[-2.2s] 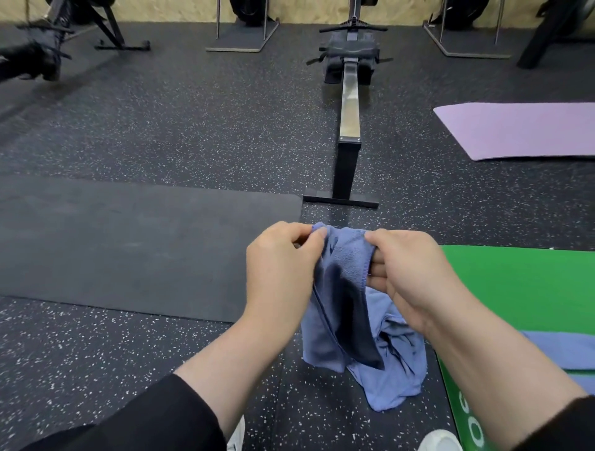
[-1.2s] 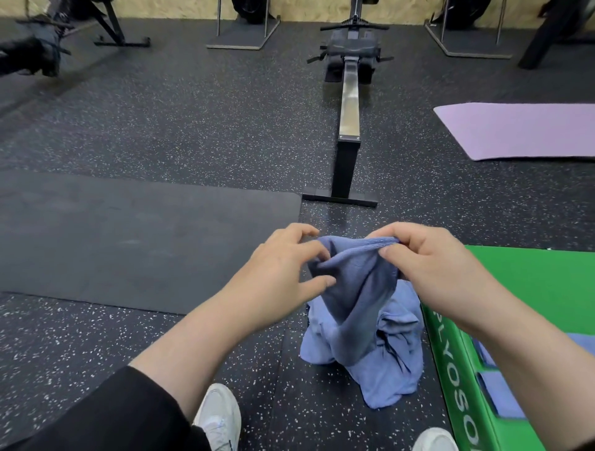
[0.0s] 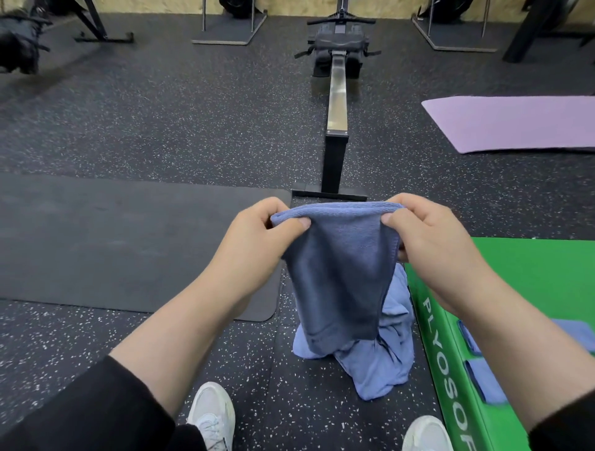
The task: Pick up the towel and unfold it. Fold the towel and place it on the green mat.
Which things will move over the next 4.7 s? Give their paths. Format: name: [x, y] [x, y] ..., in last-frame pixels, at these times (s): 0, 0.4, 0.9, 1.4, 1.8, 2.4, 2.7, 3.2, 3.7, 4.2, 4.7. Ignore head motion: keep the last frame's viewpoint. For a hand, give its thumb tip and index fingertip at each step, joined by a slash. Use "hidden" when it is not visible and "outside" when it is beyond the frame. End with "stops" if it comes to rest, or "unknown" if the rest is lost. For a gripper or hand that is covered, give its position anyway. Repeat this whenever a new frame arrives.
blue towel: [339, 274] [340, 291] [321, 269] [341, 279] [321, 273] [371, 259] [416, 259] [533, 327] [513, 380] [513, 382] [496, 385]
left hand: [310, 224]/[292, 234] [316, 240]/[296, 262] [309, 227]/[322, 245] [332, 243]/[337, 246] [352, 274]/[333, 255] [310, 320]/[294, 312] [360, 298]/[348, 302] [504, 350]/[500, 342] [499, 380]/[488, 366] [500, 395]/[507, 377] [473, 369]/[468, 362]
right hand: [384, 218]/[380, 228] [363, 228]/[356, 237] [333, 243]/[329, 254] [362, 224]/[341, 215] [358, 222]/[361, 222] [469, 203]/[461, 203] [567, 231]/[555, 232] outside outside [572, 366]/[591, 360] [541, 347]/[556, 335]

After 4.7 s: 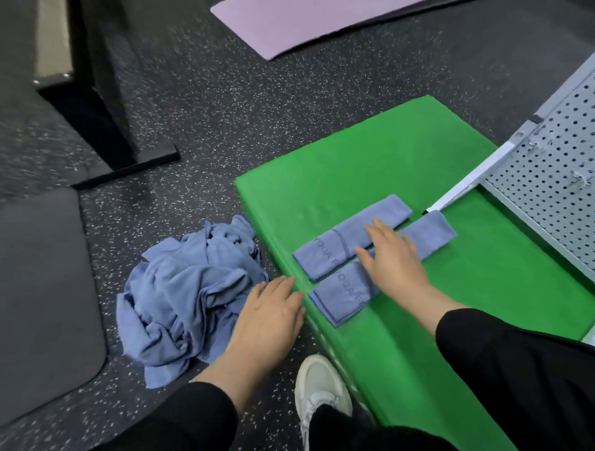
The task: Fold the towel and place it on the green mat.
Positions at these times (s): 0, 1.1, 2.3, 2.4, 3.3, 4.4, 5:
blue towel: hidden [136, 308] outside outside outside outside outside
left hand: [300, 310]/[298, 302] [91, 351]/[98, 342] outside outside outside outside outside
right hand: [355, 246]/[366, 225] [154, 259]/[169, 263] outside outside outside outside outside

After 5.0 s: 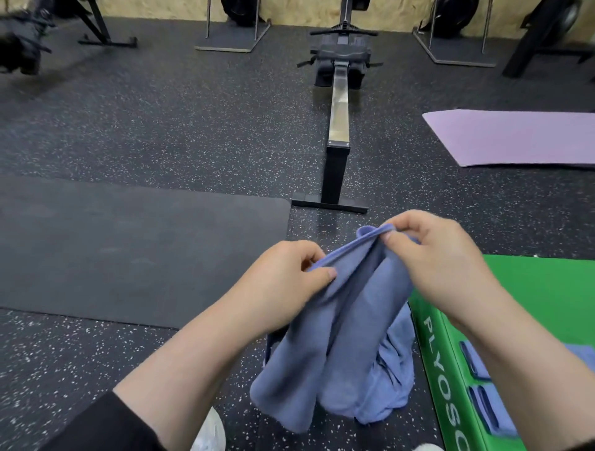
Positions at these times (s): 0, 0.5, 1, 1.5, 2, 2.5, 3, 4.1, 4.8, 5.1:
blue towel: [342, 325] [341, 315] [349, 318] [340, 322] [354, 304] [333, 303] [329, 302] [329, 319] [340, 318] [335, 311]
left hand: [332, 265]/[326, 276] [346, 263]/[344, 272] [340, 271]/[339, 287] [314, 272]/[312, 283] [341, 251]/[343, 270] [287, 238]/[287, 251] [283, 218]/[268, 254] [342, 251]/[342, 274] [360, 272]/[358, 287] [317, 244]/[328, 237]
right hand: [383, 232]/[380, 238] [351, 265]/[348, 268] [350, 283]/[340, 259] [382, 244]/[382, 256] [354, 273]/[341, 242] [384, 247]/[387, 258] [404, 274]/[406, 253] [356, 262]/[345, 279] [354, 246]/[344, 264] [373, 266]/[355, 273]

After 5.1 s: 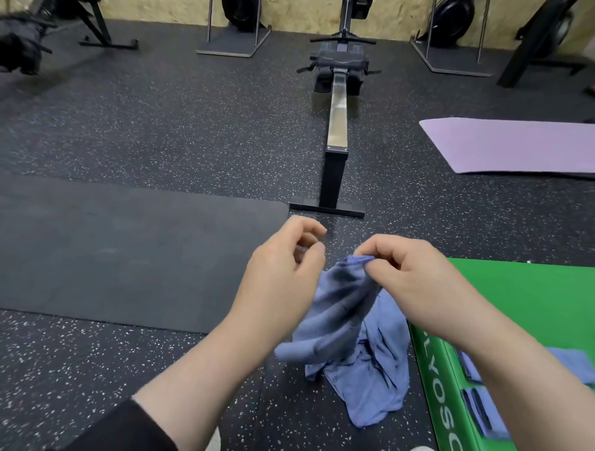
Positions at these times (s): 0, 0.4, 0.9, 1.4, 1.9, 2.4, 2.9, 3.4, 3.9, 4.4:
blue towel: [333, 312] [367, 342] [367, 346] [356, 329] [351, 319] [343, 322] [340, 301] [334, 303] [273, 347] [336, 305]
left hand: [317, 246]/[327, 240] [362, 301]/[368, 294] [376, 308]/[365, 310] [271, 295]/[291, 293] [209, 297]/[223, 300] [227, 290]/[247, 289] [229, 249]/[230, 268] [249, 217]/[260, 227] [330, 248]/[316, 253] [311, 271]/[293, 284]
right hand: [371, 268]/[353, 274] [386, 268]/[367, 275] [393, 270]/[373, 275] [420, 256]/[397, 251] [467, 281]/[444, 273] [473, 286]/[455, 284] [472, 277]/[453, 273] [470, 281]/[449, 276] [311, 274]/[327, 282] [333, 257]/[329, 264]

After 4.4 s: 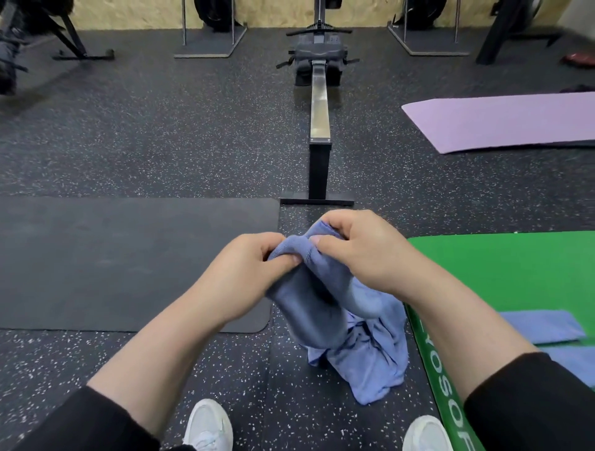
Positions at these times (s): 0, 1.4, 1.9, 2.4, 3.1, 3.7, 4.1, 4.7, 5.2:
blue towel: [321, 284] [321, 280] [324, 288] [309, 266] [336, 291] [317, 273] [311, 272] [315, 302] [320, 282]
left hand: [295, 255]/[280, 269] [242, 218]/[252, 235] [316, 234]/[321, 250] [330, 248]/[342, 254] [312, 281]/[304, 281] [281, 249]/[267, 258] [283, 224]/[279, 231] [290, 244]/[280, 261] [320, 249]/[327, 252]
right hand: [314, 240]/[311, 247] [411, 231]/[431, 237] [332, 243]/[328, 254] [320, 225]/[314, 243] [353, 246]/[329, 243] [366, 237]/[359, 247] [356, 221]/[346, 228] [343, 251]/[358, 258] [326, 246]/[331, 264]

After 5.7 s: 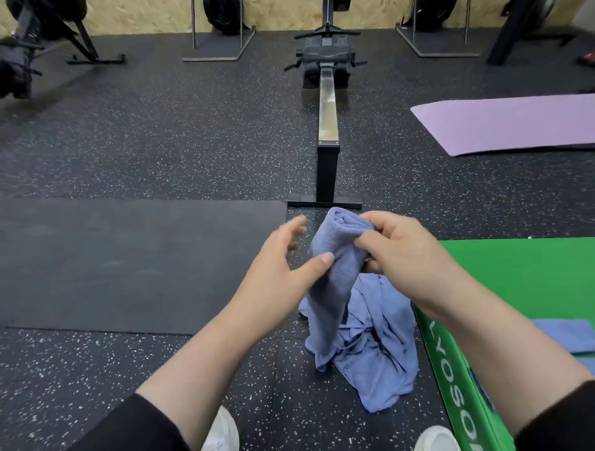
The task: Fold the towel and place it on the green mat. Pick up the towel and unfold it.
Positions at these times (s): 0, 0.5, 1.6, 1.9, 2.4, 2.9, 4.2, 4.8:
blue towel: [332, 279] [338, 295] [348, 314] [441, 306] outside [588, 387] [566, 382] [572, 386]
left hand: [328, 255]/[317, 225] [344, 308]/[340, 282] [277, 380]/[277, 360] [356, 347]/[346, 338] [515, 372]/[510, 370] [524, 389]/[512, 376] [524, 419]/[524, 380] [489, 369]/[478, 352]
right hand: [358, 241]/[343, 244] [372, 213]/[365, 217] [441, 246]/[436, 244] [566, 248]/[557, 243] outside outside outside [545, 328]/[555, 310]

